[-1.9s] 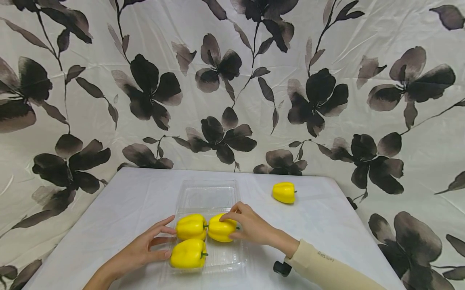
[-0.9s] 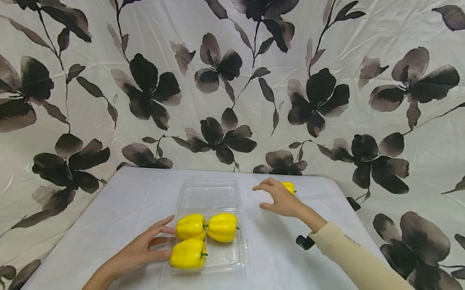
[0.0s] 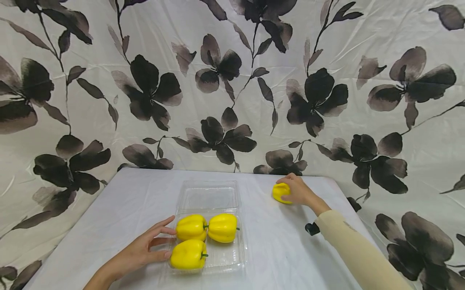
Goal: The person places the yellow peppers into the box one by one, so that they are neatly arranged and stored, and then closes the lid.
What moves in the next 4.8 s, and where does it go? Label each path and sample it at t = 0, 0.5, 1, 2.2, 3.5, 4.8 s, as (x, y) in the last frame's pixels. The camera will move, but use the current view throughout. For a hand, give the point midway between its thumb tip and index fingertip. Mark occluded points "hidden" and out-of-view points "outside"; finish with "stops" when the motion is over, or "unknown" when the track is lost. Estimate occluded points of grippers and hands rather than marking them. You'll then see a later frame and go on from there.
yellow bell pepper: (283, 193) (283, 193) (284, 194) (259, 203) (229, 242) (223, 252)
right hand: (271, 189) (274, 191) (275, 192) (251, 203) (221, 242) (214, 252)

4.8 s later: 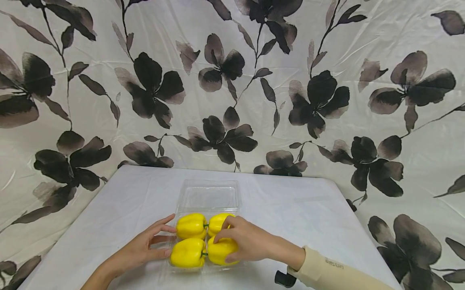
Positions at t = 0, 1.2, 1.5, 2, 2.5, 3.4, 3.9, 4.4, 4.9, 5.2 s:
right hand: (214, 251) (217, 252) (218, 253) (218, 255) (218, 255) (227, 207) (231, 191) stops

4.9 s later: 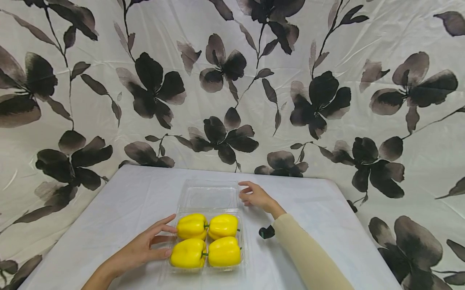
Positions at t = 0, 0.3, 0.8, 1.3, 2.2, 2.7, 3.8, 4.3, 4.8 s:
right hand: (232, 189) (232, 189) (232, 183) (233, 181) (236, 185) (239, 189) (241, 193) (241, 200) (241, 208)

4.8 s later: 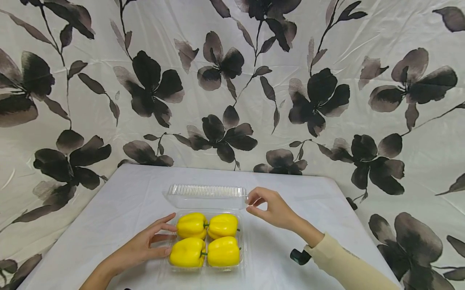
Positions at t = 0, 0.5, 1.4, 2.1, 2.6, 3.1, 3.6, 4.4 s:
right hand: (240, 205) (241, 215) (242, 234) (240, 242) stops

